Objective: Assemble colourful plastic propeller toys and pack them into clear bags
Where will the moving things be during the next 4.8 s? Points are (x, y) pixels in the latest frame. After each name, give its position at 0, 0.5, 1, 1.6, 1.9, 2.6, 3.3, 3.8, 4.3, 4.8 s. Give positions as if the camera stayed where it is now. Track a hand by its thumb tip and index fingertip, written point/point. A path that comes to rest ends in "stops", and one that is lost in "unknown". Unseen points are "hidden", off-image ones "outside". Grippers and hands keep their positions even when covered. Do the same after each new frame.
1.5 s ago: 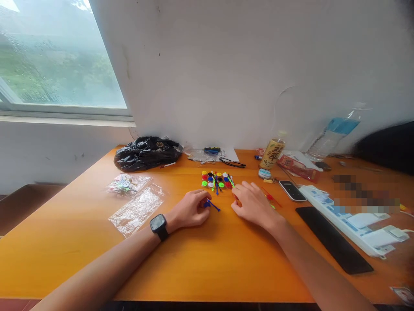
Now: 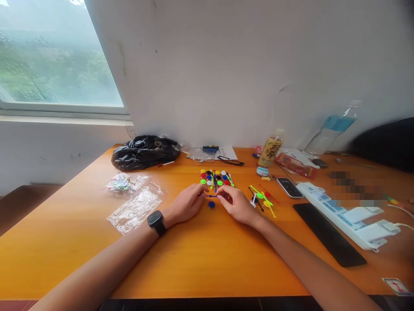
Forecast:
clear plastic bag: (134, 208) (134, 208) (134, 208) (134, 208) (134, 208) (134, 208) (134, 208) (134, 208) (134, 208) (168, 213)
blue plastic stick: (212, 195) (211, 202) (212, 204) (212, 204) (214, 203) (213, 203) hidden hidden hidden hidden
left hand: (206, 195)/(209, 195) (212, 205)/(214, 205) (214, 207)/(212, 210) (215, 210)/(216, 195) (208, 195)/(210, 186) (205, 190)/(208, 189) (206, 191)/(209, 190) (207, 192)/(209, 192) (203, 192)/(205, 188) (214, 216)/(213, 209)
right hand: (218, 195)/(218, 199) (216, 202)/(218, 204) (216, 202)/(219, 204) (218, 193)/(219, 196) (222, 186)/(223, 196) (211, 215)/(205, 202) (211, 219)/(208, 214) (242, 207)/(237, 208) (248, 197)/(243, 198) (234, 193)/(229, 196)

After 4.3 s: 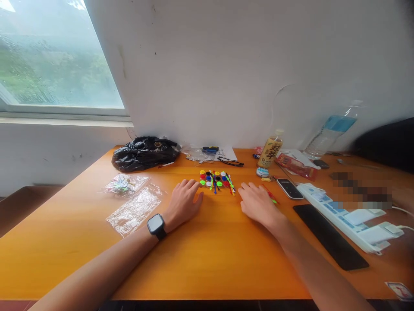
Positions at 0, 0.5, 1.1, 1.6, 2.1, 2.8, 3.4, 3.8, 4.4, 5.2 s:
clear plastic bag: (135, 210) (165, 214) (196, 216) (195, 215) (199, 205) (202, 206) (202, 203) (200, 203) (206, 204) (208, 208)
left hand: (202, 193)/(203, 189) (212, 218)/(212, 211) (215, 215)/(213, 198) (216, 213)/(211, 202) (207, 202)/(206, 199) (219, 233)/(219, 189) (212, 210)/(210, 181) (212, 210)/(213, 182) (203, 192)/(205, 186) (208, 196)/(210, 186)
right hand: (247, 198)/(242, 200) (232, 194)/(228, 197) (215, 207)/(210, 202) (213, 206)/(212, 199) (216, 199)/(215, 200) (220, 207)/(220, 213) (218, 202)/(217, 201) (213, 198)/(212, 196) (214, 197)/(215, 197) (209, 208)/(208, 205)

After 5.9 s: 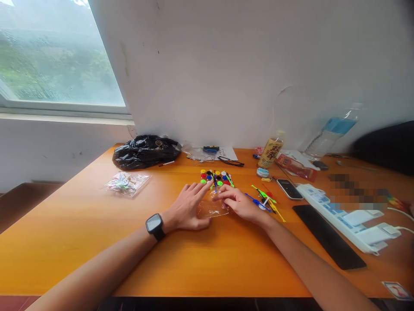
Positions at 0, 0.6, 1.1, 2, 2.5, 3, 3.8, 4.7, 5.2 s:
clear plastic bag: (211, 205) (211, 200) (212, 199) (200, 190) (199, 190) (201, 192) (208, 201) (196, 184) (195, 191)
blue plastic stick: (256, 202) (256, 202) (256, 202) (256, 202) (256, 202) (256, 202) (253, 198) (204, 172) (202, 188)
blue plastic disc: (256, 202) (256, 202) (256, 202) (256, 202) (256, 202) (256, 202) (252, 198) (203, 173) (201, 191)
green propeller toy: (263, 194) hidden hidden (209, 181) (197, 188) (196, 196) (202, 201) (196, 204) (192, 206)
left hand: (210, 218)/(217, 181) (211, 213)/(213, 181) (212, 211)/(213, 180) (207, 197)/(202, 170) (206, 197)/(199, 168) (205, 197)/(202, 173) (209, 211)/(212, 184) (204, 192)/(207, 175) (195, 181)/(213, 187)
right hand: (221, 200)/(213, 202) (238, 179)/(237, 181) (253, 178)/(250, 179) (210, 174)/(210, 175) (204, 184)/(204, 180) (210, 184)/(210, 184) (251, 192)/(252, 189) (209, 168)/(209, 169) (212, 172)/(210, 181)

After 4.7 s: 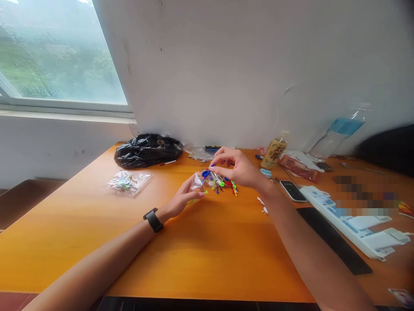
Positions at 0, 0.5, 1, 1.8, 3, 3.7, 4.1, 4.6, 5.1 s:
clear plastic bag: (197, 184) (197, 191) (202, 184) (213, 193) (208, 184) (210, 183) (213, 189) (212, 191) (206, 182)
white propeller toy: (264, 207) (264, 207) (264, 207) (264, 207) (267, 210) (243, 148) (220, 166) (219, 185) (209, 190)
blue plastic stick: (206, 173) (204, 188) (206, 183) (203, 189) (200, 189) (203, 191) (204, 193) (205, 194) (198, 184)
blue plastic disc: (206, 174) (203, 192) (206, 183) (202, 189) (200, 190) (202, 192) (203, 194) (204, 194) (197, 185)
green propeller toy: (198, 205) (193, 207) (197, 198) (204, 196) stops
left hand: (205, 193)/(209, 175) (197, 181)/(215, 187) (192, 173)/(215, 193) (217, 209)/(218, 194) (215, 201)/(214, 194) (216, 206)/(218, 195) (218, 209)/(219, 196) (218, 211)/(219, 197) (209, 190)/(212, 185)
right hand: (211, 168)/(211, 169) (214, 172)/(212, 182) (218, 173)/(221, 177) (215, 175)/(212, 177) (260, 207)/(254, 201) (255, 140)/(255, 136) (223, 158)/(219, 160) (221, 173)/(215, 175) (251, 172)/(252, 172)

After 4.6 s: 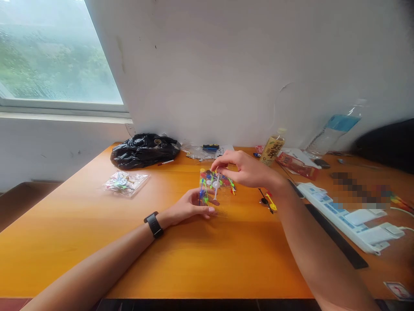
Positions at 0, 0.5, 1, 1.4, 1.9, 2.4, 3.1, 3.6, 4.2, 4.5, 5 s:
clear plastic bag: (210, 190) (203, 182) (210, 190) (212, 195) (209, 192) (206, 189) (207, 196) (209, 199) (208, 197) (209, 196) (209, 189)
white propeller toy: (216, 184) (206, 189) (208, 198) (208, 201) (207, 198) (206, 193) (209, 199) stops
blue plastic stick: (201, 194) (194, 183) (197, 190) (199, 192) (197, 190) (196, 187) (198, 193) stops
blue plastic disc: (201, 194) (194, 184) (198, 190) (199, 192) (197, 190) (196, 187) (198, 193) stops
green propeller toy: (205, 199) (203, 198) (201, 197) (202, 199) (200, 197) (198, 193) (199, 199) stops
black propeller toy: (264, 201) (264, 201) (262, 198) (231, 156) (217, 184) (211, 186) (214, 195) (215, 198) (214, 199) (219, 199) (218, 201)
left hand: (216, 210)/(217, 196) (206, 190)/(209, 184) (216, 204)/(213, 192) (219, 206)/(215, 196) (216, 202)/(214, 192) (215, 193)/(213, 190) (218, 202)/(215, 197) (218, 204)/(216, 203) (219, 205)/(216, 203) (218, 199)/(220, 203) (217, 206)/(212, 202)
right hand: (218, 172)/(212, 174) (248, 170)/(250, 170) (257, 191)/(257, 188) (243, 144)/(242, 141) (221, 173)/(220, 174) (218, 183)/(219, 187) (218, 187)/(213, 189) (224, 192)/(218, 197) (224, 195)/(214, 199) (222, 190)/(215, 194) (224, 183)/(221, 185)

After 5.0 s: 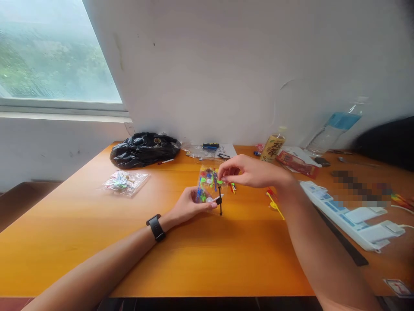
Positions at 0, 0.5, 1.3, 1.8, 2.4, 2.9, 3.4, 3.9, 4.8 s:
red and yellow propeller toys: (272, 200) (272, 200) (275, 197) (247, 141) (213, 177) (214, 175) (215, 181) (216, 191) (212, 193)
left hand: (218, 205)/(213, 201) (218, 212)/(218, 201) (218, 209)/(216, 197) (220, 210)/(217, 196) (220, 209)/(218, 198) (220, 209)/(217, 197) (221, 209)/(217, 201) (221, 215)/(220, 202) (219, 205)/(219, 195)
right hand: (225, 181)/(221, 184) (254, 165)/(258, 163) (267, 198)/(265, 190) (250, 139)/(257, 130) (216, 185)/(215, 179) (211, 178)/(218, 169) (213, 175)/(220, 180) (218, 186)/(228, 195) (212, 179)/(211, 184)

